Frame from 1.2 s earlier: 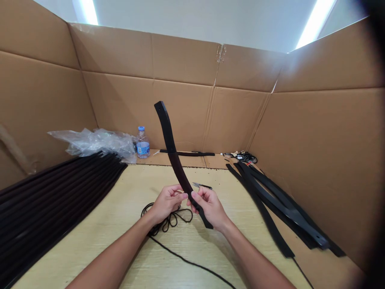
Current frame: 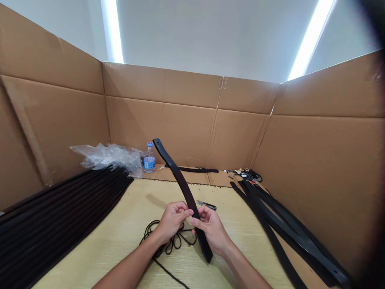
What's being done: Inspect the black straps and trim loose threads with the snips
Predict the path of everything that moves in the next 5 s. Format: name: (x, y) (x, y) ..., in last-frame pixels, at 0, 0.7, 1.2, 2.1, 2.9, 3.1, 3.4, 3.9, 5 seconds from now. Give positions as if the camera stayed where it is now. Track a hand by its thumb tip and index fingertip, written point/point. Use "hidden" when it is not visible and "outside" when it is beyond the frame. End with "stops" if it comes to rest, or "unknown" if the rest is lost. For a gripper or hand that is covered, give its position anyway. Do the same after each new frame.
tangled dark cord: (165, 239) (170, 240) (172, 239) (171, 240) (172, 239) (172, 239) stops
right hand: (191, 220)/(195, 216) (200, 207)/(199, 214) (192, 222)/(193, 209) (194, 218)/(198, 214) (200, 205)/(196, 213) (200, 206)/(195, 213) (198, 210)/(198, 214) (193, 226)/(199, 216) (197, 210)/(199, 215)

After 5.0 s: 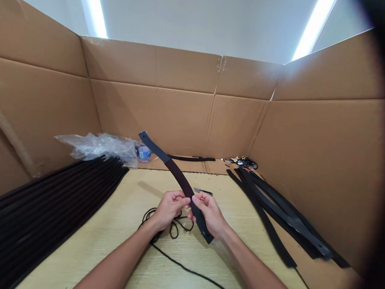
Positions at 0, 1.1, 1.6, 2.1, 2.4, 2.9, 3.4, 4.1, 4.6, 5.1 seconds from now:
black strap with cord-wrapped middle: (181, 179) (185, 177) (186, 179) (193, 175) (188, 178) (184, 180) (182, 183) (180, 182) (175, 177) (173, 173)
black-handled thread snips: (204, 191) (204, 191) (204, 191) (204, 191) (204, 191) (204, 191) (204, 191) (205, 194) (191, 198) (190, 198)
left hand: (190, 199)/(190, 202) (191, 199)/(186, 203) (190, 195)/(186, 202) (189, 195)/(185, 201) (193, 197)/(194, 191) (191, 195)/(191, 192) (189, 195)/(190, 195) (187, 193)/(186, 192) (182, 190)/(182, 186) (182, 189)/(181, 186)
right hand: (193, 198)/(195, 202) (192, 199)/(195, 203) (187, 202)/(194, 196) (198, 192)/(197, 200) (195, 196)/(192, 201) (191, 198)/(187, 202) (205, 200)/(203, 188) (207, 194)/(208, 198) (195, 195)/(194, 207) (195, 198)/(195, 206)

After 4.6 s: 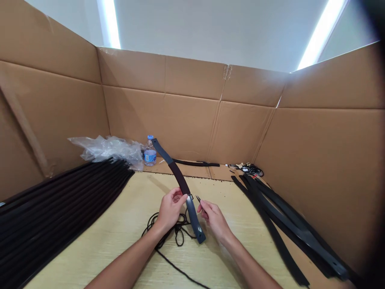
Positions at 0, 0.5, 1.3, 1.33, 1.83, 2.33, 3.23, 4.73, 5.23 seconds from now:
black strap with cord-wrapped middle: (181, 181) (179, 177) (184, 181) (184, 181) (187, 181) (187, 182) (187, 184) (179, 211) (174, 215)
black-handled thread snips: (201, 203) (200, 204) (203, 201) (203, 201) (209, 205) (211, 206) hidden (209, 206) (201, 202)
left hand: (188, 194)/(187, 190) (188, 194)/(187, 190) (192, 195)/(190, 192) (192, 195)/(191, 192) (195, 198)/(193, 194) (195, 199)/(193, 194) (196, 199)/(194, 195) (196, 227)/(194, 217) (192, 224)/(191, 216)

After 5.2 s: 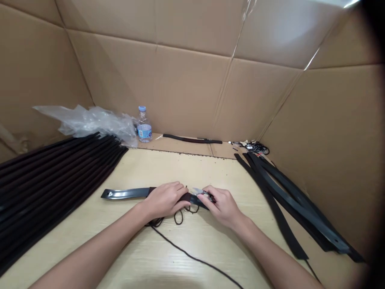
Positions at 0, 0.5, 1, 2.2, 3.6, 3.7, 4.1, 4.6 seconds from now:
right hand: (202, 196)/(203, 196) (202, 202)/(200, 198) (202, 203)/(200, 198) (202, 203)/(200, 199) (199, 200)/(198, 198) (199, 200)/(198, 198) (197, 201)/(195, 198) (201, 203)/(197, 201)

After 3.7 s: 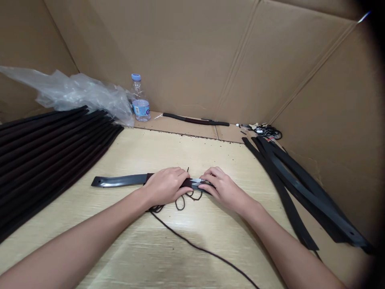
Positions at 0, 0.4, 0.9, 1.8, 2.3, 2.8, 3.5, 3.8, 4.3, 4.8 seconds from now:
left hand: (191, 189)/(188, 181) (193, 191)/(189, 182) (194, 194)/(191, 184) (194, 196)/(191, 185) (195, 196)/(191, 185) (195, 197)/(191, 187) stops
right hand: (201, 186)/(200, 183) (199, 187)/(196, 184) (202, 190)/(199, 187) (200, 191)/(194, 185) (204, 192)/(198, 187) (202, 193)/(197, 189) (203, 193)/(197, 187) (201, 192)/(195, 188) (204, 193)/(197, 187) (201, 193)/(195, 191)

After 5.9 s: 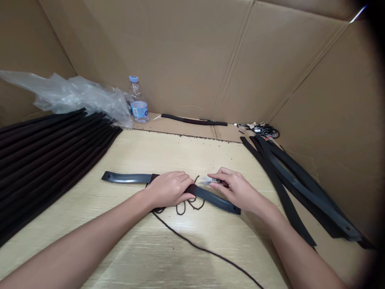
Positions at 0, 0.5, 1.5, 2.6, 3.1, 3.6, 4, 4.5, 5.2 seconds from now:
black strap with cord-wrapped middle: (173, 183) (172, 180) (149, 154) outside hidden hidden hidden hidden hidden
black-handled thread snips: (214, 181) (222, 172) (228, 171) hidden (225, 171) (228, 168) (229, 167) (234, 166) (251, 182)
tangled dark cord: (177, 207) (177, 207) (177, 207) (177, 207) (177, 207) (177, 207) (177, 207) (161, 196) hidden
left hand: (195, 198)/(193, 186) (194, 195)/(192, 182) (167, 156)/(159, 153) outside outside outside (151, 170)/(153, 160) (172, 174)/(174, 177) unknown
right hand: (212, 185)/(206, 178) (218, 175)/(219, 169) (224, 171)/(223, 169) unknown

